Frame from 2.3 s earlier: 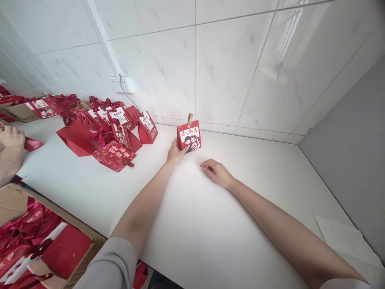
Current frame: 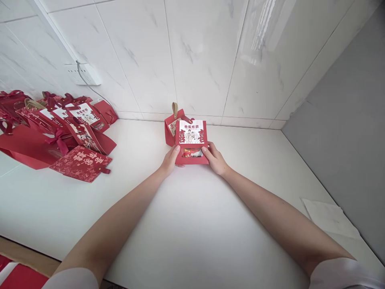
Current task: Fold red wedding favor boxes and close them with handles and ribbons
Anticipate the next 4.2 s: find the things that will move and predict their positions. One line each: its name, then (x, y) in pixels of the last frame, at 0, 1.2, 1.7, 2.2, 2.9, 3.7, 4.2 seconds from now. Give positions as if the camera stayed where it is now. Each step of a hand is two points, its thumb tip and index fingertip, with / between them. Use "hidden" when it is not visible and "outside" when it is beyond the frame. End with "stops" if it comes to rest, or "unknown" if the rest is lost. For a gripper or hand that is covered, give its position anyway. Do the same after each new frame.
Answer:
windowed red favor box with red handle: (192, 142) (191, 145) (209, 128) (177, 139) (175, 148) (181, 152) (196, 144)
left hand: (179, 146)/(185, 144) (181, 147)/(186, 145) (180, 149)/(182, 139) (159, 131)/(160, 123) (154, 120)/(168, 124) (166, 123)/(175, 123) (181, 155)/(182, 137)
right hand: (203, 147)/(201, 143) (200, 154)/(202, 142) (209, 143)/(207, 137) (199, 153)/(198, 151) (197, 156)/(196, 156) (192, 190)/(182, 174) (214, 135)/(212, 137)

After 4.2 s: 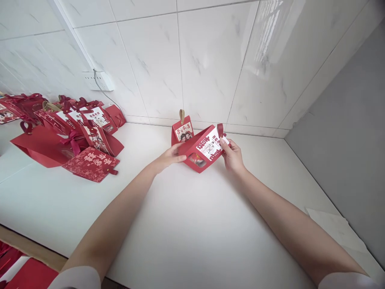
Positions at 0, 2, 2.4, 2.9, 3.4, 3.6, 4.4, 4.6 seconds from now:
windowed red favor box with red handle: (203, 149) (198, 147) (194, 154) (194, 154) (194, 154) (196, 152) (208, 155) (206, 156)
left hand: (187, 158)/(188, 141) (189, 155)/(188, 147) (184, 151)/(186, 145) (185, 151)/(185, 145) (187, 154)/(188, 148) (188, 158)/(188, 152) (197, 161)/(200, 164) (195, 160)/(196, 166)
right hand: (219, 140)/(217, 142) (220, 147)/(208, 144) (203, 159)/(202, 148) (203, 158)/(202, 148) (204, 157)/(202, 148) (208, 152)/(203, 146) (221, 146)/(207, 149) (221, 147)/(206, 148)

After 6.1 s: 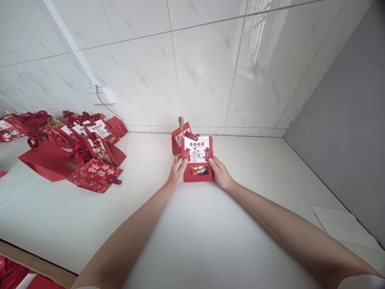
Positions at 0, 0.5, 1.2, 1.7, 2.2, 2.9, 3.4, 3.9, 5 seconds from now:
windowed red favor box with red handle: (198, 158) (205, 166) (203, 167) (205, 168) (209, 167) (207, 169) (205, 171) stops
left hand: (186, 160)/(191, 156) (203, 180)/(187, 150) (205, 181)/(194, 153) (201, 175)/(196, 158) (200, 173)/(197, 156) (189, 162)/(182, 146) (203, 150)/(203, 144) (200, 156)/(200, 156) (197, 156)/(200, 159)
right hand: (209, 158)/(202, 160) (209, 158)/(207, 147) (203, 162)/(198, 150) (205, 159)/(200, 150) (211, 147)/(213, 149) (208, 151)/(209, 152) (209, 151)/(210, 150) (209, 155)/(208, 156) (205, 158)/(208, 157)

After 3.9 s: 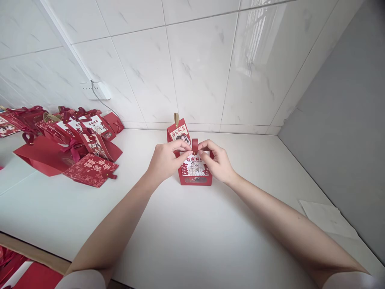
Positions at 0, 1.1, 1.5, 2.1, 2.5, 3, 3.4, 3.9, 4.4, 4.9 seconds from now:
left hand: (191, 152)/(191, 151) (189, 151)/(192, 155) (188, 152)/(191, 155) (191, 153)/(192, 156) (191, 153)/(192, 156) (191, 153)/(191, 156) (196, 150)/(194, 157) (197, 149)/(193, 159) (178, 135)/(179, 130) (190, 153)/(192, 156)
right hand: (200, 151)/(199, 152) (196, 153)/(199, 153) (196, 154)/(201, 149) (199, 156)/(192, 151) (203, 157)/(195, 155) (201, 159)/(197, 155) (201, 157)/(198, 152) (204, 160)/(197, 154) (204, 156)/(200, 151) (202, 154)/(201, 147)

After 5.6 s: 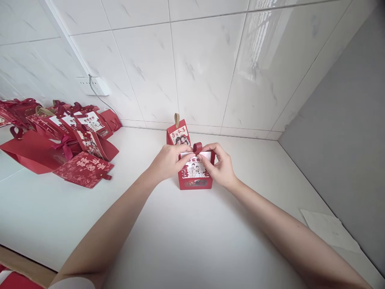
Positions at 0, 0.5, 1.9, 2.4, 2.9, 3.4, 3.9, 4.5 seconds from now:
left hand: (194, 155)/(192, 158) (200, 159)/(197, 159) (196, 162)/(197, 156) (199, 165)/(199, 160) (189, 156)/(191, 157) (189, 155)/(192, 157) (198, 161)/(195, 159) (196, 160)/(193, 162)
right hand: (201, 156)/(203, 153) (200, 153)/(199, 155) (202, 154)/(199, 156) (206, 156)/(191, 155) (204, 154)/(200, 155) (200, 160)/(201, 156) (201, 159)/(201, 160) (200, 159)/(200, 156)

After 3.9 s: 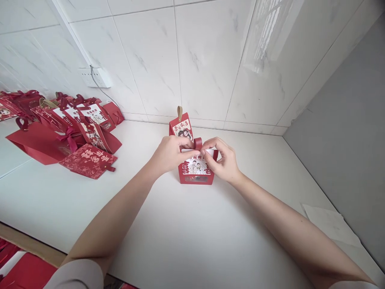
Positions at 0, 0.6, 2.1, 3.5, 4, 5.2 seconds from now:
windowed red favor box with red handle: (197, 165) (196, 165) (197, 166) (196, 147) (204, 156) (205, 156)
left hand: (201, 153)/(197, 152) (198, 153)/(195, 154) (192, 154)/(192, 157) (184, 147)/(188, 144) (190, 157)/(194, 149) (194, 157)/(195, 147)
right hand: (204, 151)/(204, 153) (203, 151)/(202, 149) (203, 151)/(200, 150) (205, 153)/(201, 148) (211, 142)/(212, 140) (211, 140)/(214, 134)

